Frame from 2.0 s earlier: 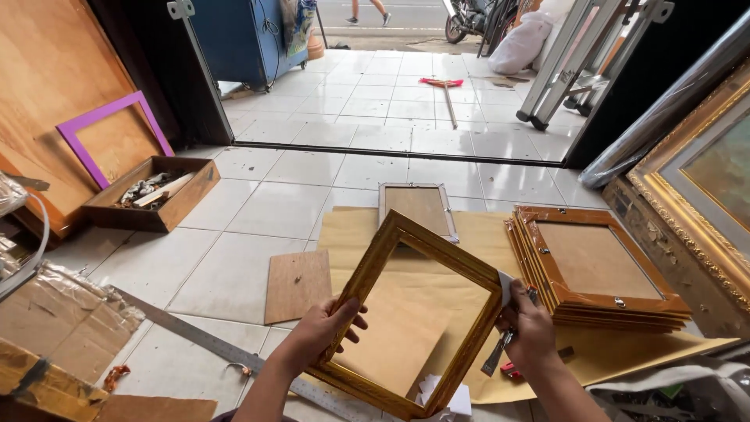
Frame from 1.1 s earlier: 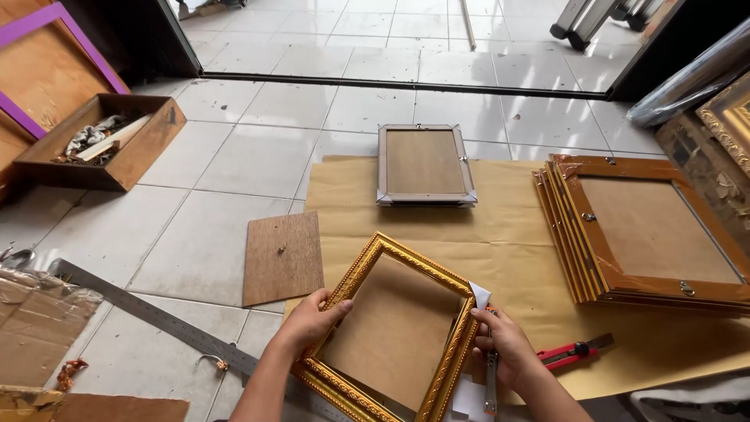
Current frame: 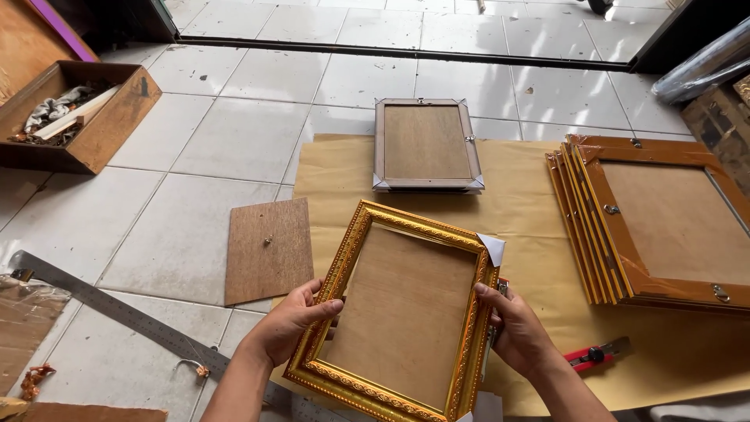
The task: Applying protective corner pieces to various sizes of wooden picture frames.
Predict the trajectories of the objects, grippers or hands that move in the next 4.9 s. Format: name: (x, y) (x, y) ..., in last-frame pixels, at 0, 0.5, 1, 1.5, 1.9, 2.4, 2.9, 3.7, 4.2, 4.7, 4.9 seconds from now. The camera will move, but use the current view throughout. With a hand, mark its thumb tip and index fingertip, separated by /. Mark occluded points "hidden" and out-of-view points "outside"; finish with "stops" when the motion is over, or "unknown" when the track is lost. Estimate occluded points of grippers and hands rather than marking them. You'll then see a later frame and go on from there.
gold picture frame: (398, 314) (399, 308) (402, 311) (399, 295) (376, 284) outside outside (385, 370) (376, 381) (380, 371) (378, 371)
brown backing board: (401, 314) (401, 308) (402, 308) (401, 293) (377, 286) outside outside (427, 396) (332, 393) (333, 382) (331, 382)
orange and metal stapler: (497, 316) (496, 325) (498, 305) (492, 307) (489, 347) outside outside (601, 390) (583, 378) (587, 363) (593, 377)
white paper corner piece: hidden hidden hidden hidden hidden outside outside (588, 322) (531, 326) (523, 334) (524, 335)
left hand: (340, 306)/(342, 286) (340, 303)/(341, 306) (343, 303)/(344, 300) (339, 288)/(341, 293) (311, 302)/(317, 282) outside/(339, 396) outside/(474, 386) (507, 361)/(497, 321) (531, 392)/(501, 333) (519, 353)/(495, 324) (525, 356)/(491, 325)
right hand: (482, 289)/(477, 292) (478, 296)/(476, 290) (474, 292)/(469, 298) (468, 297)/(465, 300) (456, 312)/(452, 302) outside outside (612, 336)/(602, 306) (556, 348)/(553, 321) (539, 345)/(558, 330) (538, 348)/(562, 342)

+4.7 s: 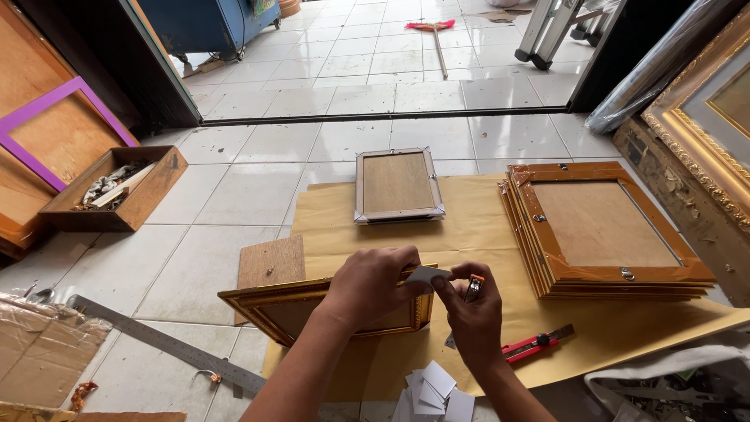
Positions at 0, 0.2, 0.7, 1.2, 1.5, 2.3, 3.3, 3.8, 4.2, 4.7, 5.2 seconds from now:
gold picture frame: (328, 308) (327, 308) (324, 308) (312, 333) (309, 394) outside (273, 405) (291, 374) (290, 370) (282, 387) outside
brown backing board: (295, 315) (294, 315) (292, 314) (296, 342) (291, 387) outside (264, 404) (251, 380) (248, 376) (243, 394) outside
orange and metal stapler: (471, 293) (470, 298) (451, 310) (477, 316) (495, 382) outside (453, 407) (460, 365) (450, 349) (436, 391) outside
white paper corner piece: (427, 278) (425, 277) (423, 273) (434, 301) hidden hidden (425, 406) (421, 362) (415, 358) (415, 383) outside
left hand: (423, 290)/(406, 272) (426, 290)/(404, 274) (427, 281)/(403, 273) (435, 314)/(427, 298) (434, 381)/(423, 374) outside (415, 418)/(409, 417) (415, 382)/(405, 375) (409, 370)/(406, 369) (413, 400)/(407, 357) outside
right hand: (438, 285)/(452, 274) (436, 285)/(448, 277) (428, 294)/(442, 269) (439, 315)/(451, 299) (471, 343)/(464, 335) outside (445, 403)/(436, 385) (436, 368)/(427, 342) (422, 348)/(422, 356) (417, 387)/(419, 364) (462, 408)/(449, 390)

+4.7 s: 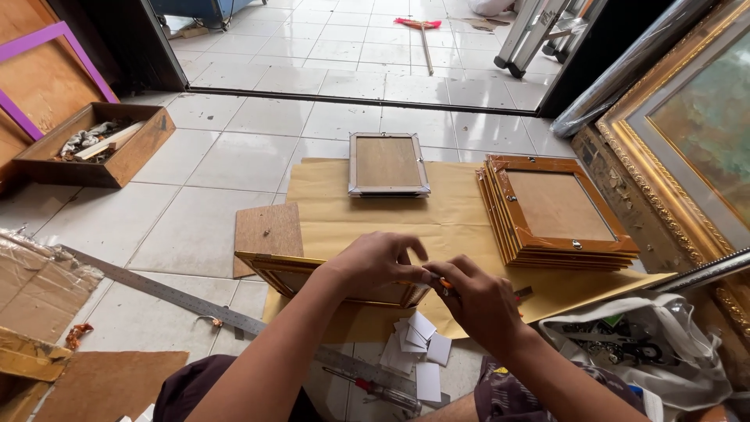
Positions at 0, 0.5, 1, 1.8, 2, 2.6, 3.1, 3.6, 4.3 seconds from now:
gold picture frame: (328, 279) (320, 311) (320, 329) (320, 325) (319, 325) (307, 290) (363, 246) (389, 199) (361, 220)
brown backing board: (298, 281) (306, 303) (314, 324) (313, 321) (307, 322) (291, 294) (361, 252) (394, 209) (372, 232)
orange and metal stapler: (444, 284) (482, 322) (437, 334) (430, 356) (431, 354) (424, 282) (465, 267) (466, 283) (424, 289)
white paper corner piece: (429, 278) (435, 317) (427, 339) (425, 357) (424, 355) (412, 292) (453, 225) (282, 201) (282, 209)
left hand: (431, 284)/(421, 264) (419, 319)/(420, 311) (418, 359)/(418, 347) (415, 360)/(412, 350) (414, 357)/(406, 345) (410, 300)/(388, 270) (300, 249)/(280, 226) (396, 168)/(381, 178) (391, 208)/(353, 210)
right hand: (431, 281)/(432, 266) (461, 297)/(451, 287) (440, 345)/(449, 344) (425, 362)/(425, 340) (424, 357)/(425, 338) (393, 303)/(392, 279) (442, 234)/(448, 221) (469, 233)/(457, 230) (424, 311)/(421, 298)

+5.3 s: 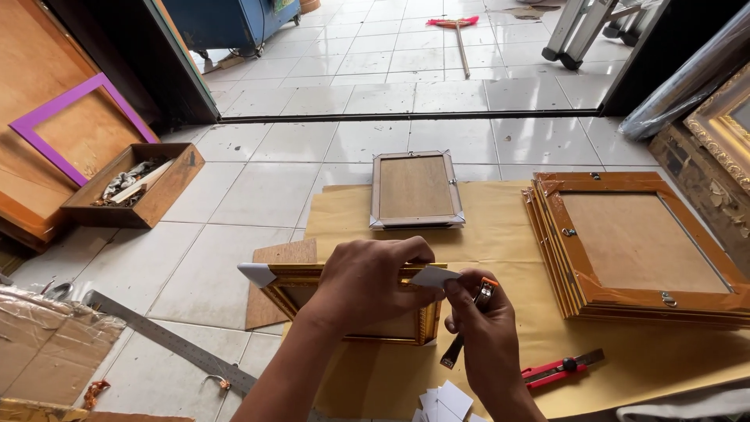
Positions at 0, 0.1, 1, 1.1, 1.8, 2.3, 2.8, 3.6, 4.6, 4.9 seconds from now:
gold picture frame: (352, 302) (350, 303) (351, 302) (352, 302) (351, 301) (345, 316) (307, 408) outside outside outside
brown backing board: (387, 325) (389, 322) (398, 315) (398, 314) (396, 310) (290, 338) outside hidden hidden outside
orange and metal stapler: (471, 316) (472, 316) (482, 311) (483, 308) (467, 314) (478, 308) outside outside outside outside
white paper corner piece: (257, 273) (256, 275) (259, 274) (259, 274) (261, 271) (254, 293) (202, 407) outside outside outside
white paper corner piece: (434, 278) (433, 277) (430, 275) (431, 275) (436, 272) (443, 290) hidden hidden outside outside
left hand: (436, 295)/(421, 267) (438, 289)/(420, 269) (438, 290)/(419, 258) (441, 290)/(420, 259) (444, 282)/(417, 268) (453, 295)/(442, 289) (443, 414)/(426, 398) outside outside outside
right hand: (452, 289)/(454, 282) (453, 289)/(454, 280) (449, 298)/(455, 292) (450, 296)/(453, 286) (446, 297)/(451, 265) (452, 304)/(449, 296) (496, 364)/(489, 395) outside outside outside

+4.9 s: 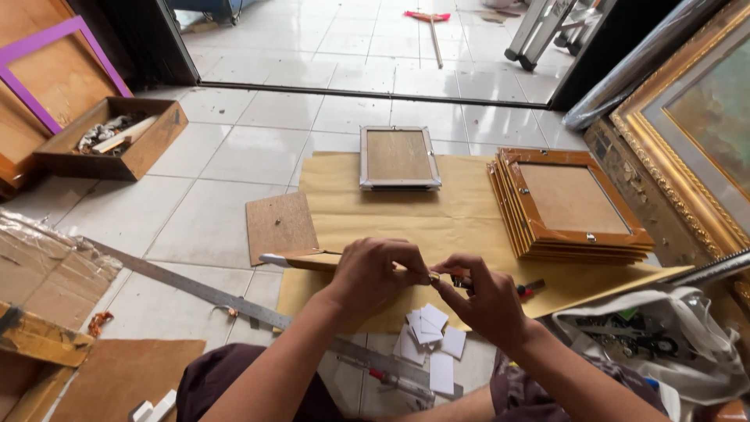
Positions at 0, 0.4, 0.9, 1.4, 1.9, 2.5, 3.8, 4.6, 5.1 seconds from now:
gold picture frame: (334, 263) (358, 224) (384, 212) (378, 185) (379, 177) (378, 191) (363, 224) (339, 274) (344, 275)
brown backing board: (338, 269) (361, 250) (387, 229) (381, 214) (395, 188) (395, 188) (395, 188) (395, 188) (380, 182)
orange and metal stapler: (462, 281) (460, 244) (463, 206) (465, 176) (496, 205) (460, 194) (456, 233) (482, 270) (482, 270)
white paper corner piece: (273, 259) (291, 197) (315, 166) (319, 136) (321, 131) (313, 150) (286, 203) (256, 288) (260, 289)
white paper corner piece: (432, 277) (438, 237) (445, 195) (445, 167) (450, 164) (447, 200) (431, 248) (387, 346) (391, 346)
left hand: (427, 279)/(422, 275) (438, 239)/(435, 228) (448, 195)/(446, 181) (437, 169)/(441, 158) (443, 161)/(445, 155) (442, 194)/(446, 183) (372, 249)/(293, 212) (284, 317)/(338, 306) (291, 315)/(345, 303)
right hand: (437, 279)/(445, 261) (439, 244)/(453, 227) (444, 202)/(446, 181) (446, 178)/(448, 167) (492, 146)/(470, 164) (452, 220)/(448, 178) (440, 252)/(433, 222) (427, 231)/(438, 235) (417, 195)/(412, 194)

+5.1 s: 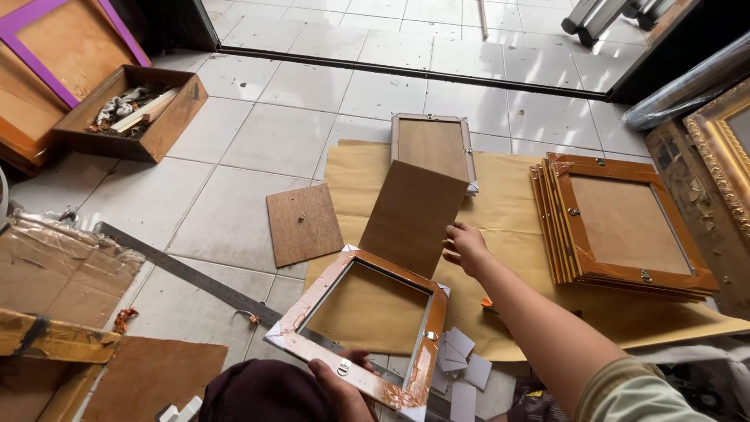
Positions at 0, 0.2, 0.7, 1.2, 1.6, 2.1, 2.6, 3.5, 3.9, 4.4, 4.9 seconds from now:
gold picture frame: (366, 322) (368, 328) (360, 348) (360, 355) (363, 354) (364, 351) (362, 351) (359, 344) (362, 342) (358, 331) (411, 290)
brown backing board: (412, 219) (413, 216) (387, 287) (368, 338) (366, 327) (374, 337) (365, 334) (358, 347) (360, 348) (354, 344) (415, 315)
white paper corner piece: (277, 335) (277, 334) (271, 350) (268, 355) (269, 357) (271, 355) (271, 353) (268, 352) (270, 351) (263, 323) (333, 179)
white paper corner piece: (414, 413) (416, 417) outside outside outside outside outside outside outside (410, 400) (516, 181)
left hand: (308, 368)/(365, 353) (315, 363)/(365, 345) (325, 370)/(360, 352) (325, 376)/(364, 359) (328, 377)/(364, 363) (320, 376)/(369, 359) (319, 375)/(369, 362) (357, 370)/(373, 376) (363, 377)/(373, 405) (344, 352)/(369, 354) (302, 285)/(326, 305)
right hand: (450, 229)/(445, 225) (454, 232)/(449, 231) (439, 301)/(443, 298) (435, 329)/(438, 324) (430, 330)/(431, 323) (435, 345)/(438, 340) (427, 341)/(428, 333) (423, 354)/(407, 344) (427, 347)/(406, 328) (427, 353)/(395, 331) (483, 259)/(472, 272)

